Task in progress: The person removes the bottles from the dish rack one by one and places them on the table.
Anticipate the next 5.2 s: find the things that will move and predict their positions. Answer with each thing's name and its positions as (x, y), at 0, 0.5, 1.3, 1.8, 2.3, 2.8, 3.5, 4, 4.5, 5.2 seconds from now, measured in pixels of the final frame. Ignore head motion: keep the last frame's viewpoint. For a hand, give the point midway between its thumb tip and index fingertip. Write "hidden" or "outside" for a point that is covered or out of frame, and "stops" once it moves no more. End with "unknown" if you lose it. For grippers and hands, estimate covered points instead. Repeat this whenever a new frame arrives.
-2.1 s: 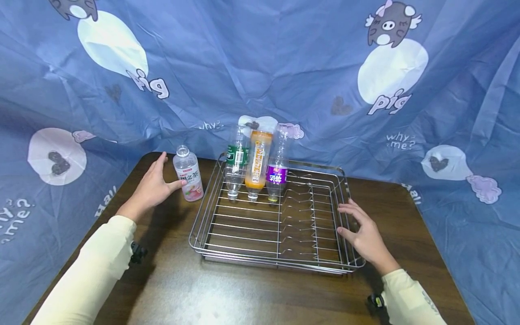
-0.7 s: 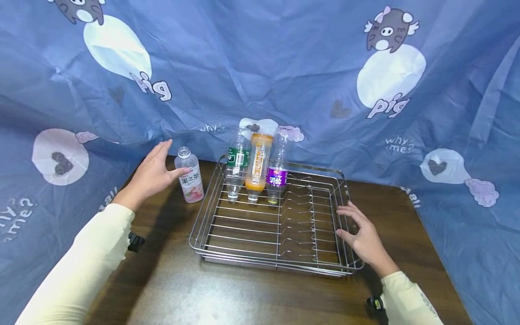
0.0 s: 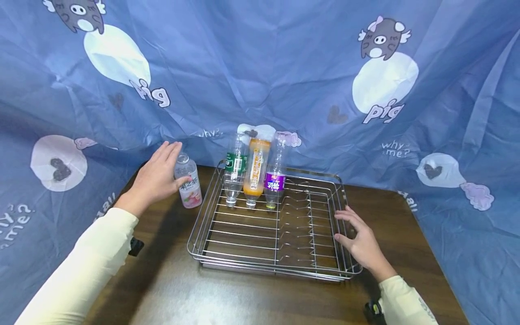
left hand: (187, 162) (196, 163) (206, 165) (215, 169) (225, 172) (234, 176) (244, 179) (250, 181) (257, 180) (261, 177)

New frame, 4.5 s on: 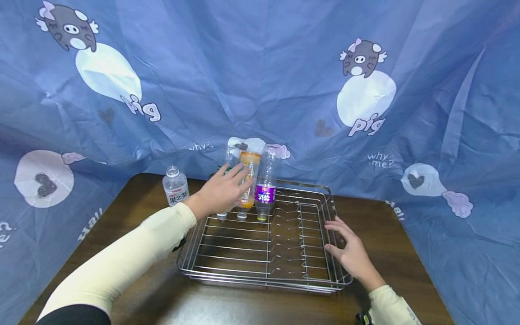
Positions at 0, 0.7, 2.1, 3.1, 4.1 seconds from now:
left hand: (248, 191) (251, 188) (262, 188) (261, 183) (269, 183)

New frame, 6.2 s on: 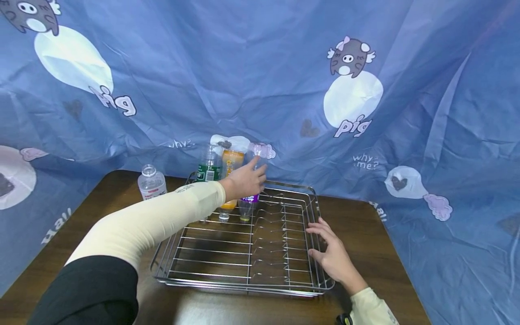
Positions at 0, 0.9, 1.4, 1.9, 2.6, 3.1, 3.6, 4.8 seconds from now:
clear bottle with purple label: (250, 190) (252, 191) (251, 193) (252, 192) (257, 195) (262, 196) (267, 199) (270, 205)
left hand: (252, 187) (252, 187) (250, 185) (248, 187) (255, 195) (261, 197) (266, 199) (269, 205)
right hand: (303, 237) (304, 229) (307, 224) (308, 219) (306, 217) (306, 215) (304, 214) (298, 214)

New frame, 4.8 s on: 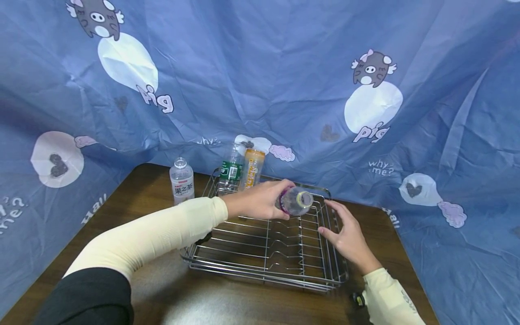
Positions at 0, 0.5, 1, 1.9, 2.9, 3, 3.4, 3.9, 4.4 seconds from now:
clear bottle with purple label: (291, 200) (293, 202) (294, 204) (300, 206) (301, 207) (301, 206) (302, 207) (306, 207) (316, 203)
right hand: (316, 211) (315, 211) (312, 211) (306, 210) (299, 210) (299, 211) (298, 213) (303, 213) (310, 210)

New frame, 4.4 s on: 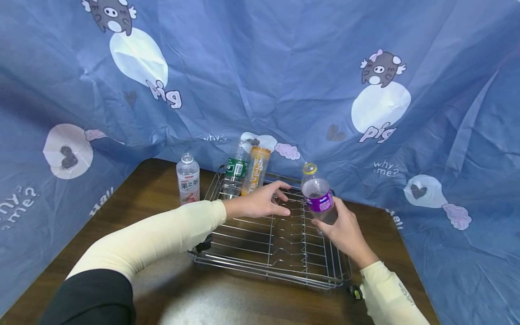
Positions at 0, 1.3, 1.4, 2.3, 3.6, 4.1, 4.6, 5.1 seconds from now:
clear bottle with purple label: (321, 202) (349, 197) (350, 197) (363, 197) (374, 201) (374, 205) (372, 208) (369, 211)
left hand: (287, 198) (275, 193) (274, 193) (272, 195) (269, 193) stops
right hand: (314, 208) (337, 203) (338, 203) (347, 204) (356, 206) (356, 209) (353, 212) (350, 215)

